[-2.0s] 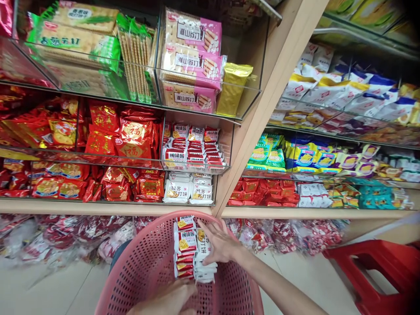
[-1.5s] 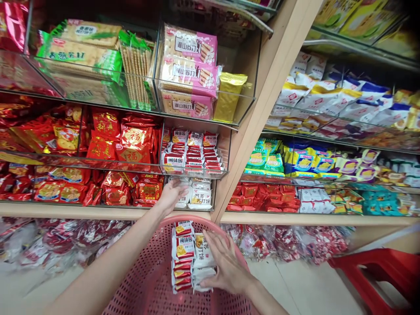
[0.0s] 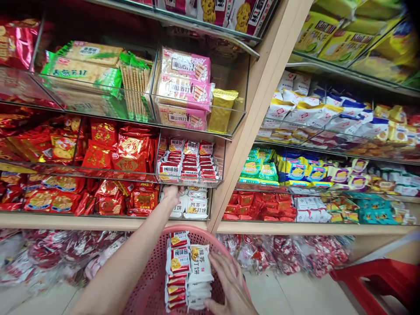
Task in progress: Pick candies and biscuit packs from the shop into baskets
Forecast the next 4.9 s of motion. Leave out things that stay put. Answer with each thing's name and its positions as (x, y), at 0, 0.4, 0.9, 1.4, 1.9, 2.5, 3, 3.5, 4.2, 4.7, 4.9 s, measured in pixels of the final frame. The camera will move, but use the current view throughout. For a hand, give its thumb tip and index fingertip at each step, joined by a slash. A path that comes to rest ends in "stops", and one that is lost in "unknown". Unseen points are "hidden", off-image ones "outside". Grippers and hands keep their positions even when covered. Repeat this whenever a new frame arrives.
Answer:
white soda biscuit pack: hidden (181, 198) (199, 248) (207, 281) (206, 277) (208, 285) (204, 259) (198, 256) stops
left hand: (177, 176)/(178, 177) (185, 186)/(183, 188) (202, 252)/(199, 248) (209, 287)/(209, 273) (206, 308)/(201, 284) (208, 308)/(202, 291) outside unknown
right hand: (206, 303)/(208, 256) (207, 301)/(209, 256) (214, 273)/(217, 241) (209, 257)/(203, 257) (209, 248)/(205, 250) (213, 257)/(209, 254) (207, 244)/(212, 234) (204, 242)/(207, 232) (197, 246)/(203, 236) (199, 246)/(203, 238) (210, 250)/(213, 241)

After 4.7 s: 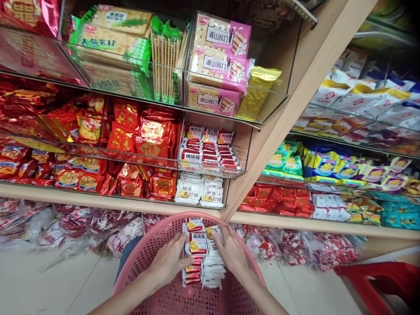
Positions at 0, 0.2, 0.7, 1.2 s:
left hand: (190, 257)/(190, 247) (174, 233)/(172, 230) (133, 178)/(124, 172) (148, 169)/(135, 166)
right hand: (215, 232)/(218, 225) (227, 236)/(228, 228) unknown

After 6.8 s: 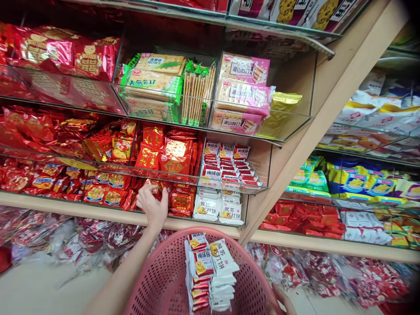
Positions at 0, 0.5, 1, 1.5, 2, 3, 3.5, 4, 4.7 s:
red and gold snack packet: hidden hidden (203, 234) (204, 272) (203, 271) (203, 274) (204, 276) stops
left hand: (166, 189)/(158, 187) (179, 205)/(186, 195) (195, 240)/(201, 231) (199, 242)/(204, 242) (160, 205)/(157, 201) (169, 186)/(157, 184) (147, 217)/(138, 210) (158, 200)/(149, 195) (169, 185)/(157, 184)

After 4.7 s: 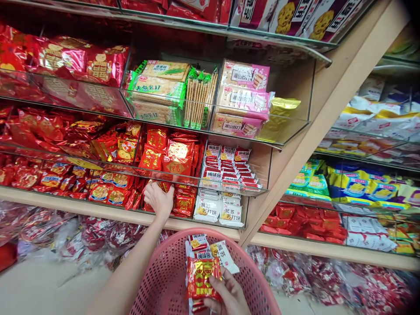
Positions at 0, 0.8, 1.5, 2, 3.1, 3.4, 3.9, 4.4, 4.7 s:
red and gold snack packet: (203, 277) (203, 278) (202, 279) (202, 280) (207, 254) (207, 249) (206, 247) (206, 245) (209, 243)
red and gold snack packet: hidden (161, 186) (159, 188) (158, 190) (184, 240) (189, 249) (195, 261) (192, 258) (194, 263)
left hand: (170, 185)/(159, 184) (172, 186)/(160, 185) (170, 188)/(160, 187) (169, 190)/(159, 190) (178, 251)/(181, 239) (182, 269)/(194, 255) (186, 280)/(201, 272) (186, 268)/(180, 237) (194, 278)/(177, 236)
right hand: (209, 275)/(209, 270) (208, 275)/(208, 272) (208, 277)/(207, 271) (207, 277)/(206, 273) (212, 255)/(215, 250) (209, 243)/(205, 238) (207, 248)/(206, 246) (206, 245)/(203, 240) (203, 247)/(206, 239)

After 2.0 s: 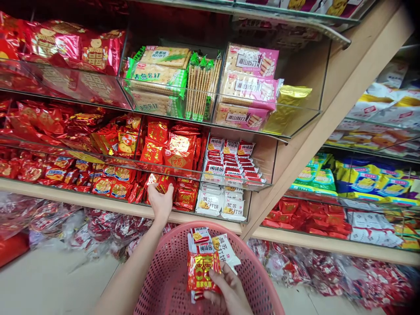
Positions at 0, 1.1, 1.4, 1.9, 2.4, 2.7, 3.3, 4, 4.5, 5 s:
red and gold snack packet: (203, 271) (209, 247) (208, 242) (207, 241) (208, 239) (211, 237) (204, 239) (204, 272) (209, 266) (215, 256)
red and gold snack packet: (159, 184) (185, 233) (191, 242) (197, 253) (193, 251) (196, 255) (173, 256) (184, 251) (192, 257) (173, 252)
left hand: (170, 185)/(160, 184) (180, 244)/(183, 232) (184, 261)/(196, 248) (188, 271)/(203, 264) (188, 260)/(182, 231) (196, 270)/(179, 229) (167, 254)/(163, 237) (181, 250)/(180, 236) (201, 266)/(190, 246) (169, 254)/(165, 245)
right hand: (209, 269)/(208, 265) (214, 248)/(216, 244) (211, 236)/(207, 232) (209, 241)/(208, 239) (208, 239)/(205, 234) (205, 240)/(208, 233) (212, 232)/(210, 230) (210, 259)/(201, 262) (212, 259)/(203, 255) (232, 242)/(215, 239)

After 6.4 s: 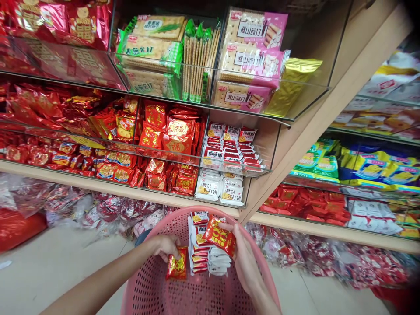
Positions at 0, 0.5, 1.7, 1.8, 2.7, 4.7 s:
red and gold snack packet: (220, 236) (218, 237) (219, 227) (219, 229) (217, 230) (221, 227)
left hand: (182, 261)/(182, 250) (184, 255)/(184, 245) (176, 263)/(178, 250) (176, 253)/(176, 248) (182, 189)/(182, 189) (181, 209)/(180, 215)
right hand: (237, 226)/(222, 222) (234, 227)/(219, 224) (220, 223)/(223, 213) (220, 223)/(222, 213) (220, 223)/(223, 218) (227, 222)/(233, 213)

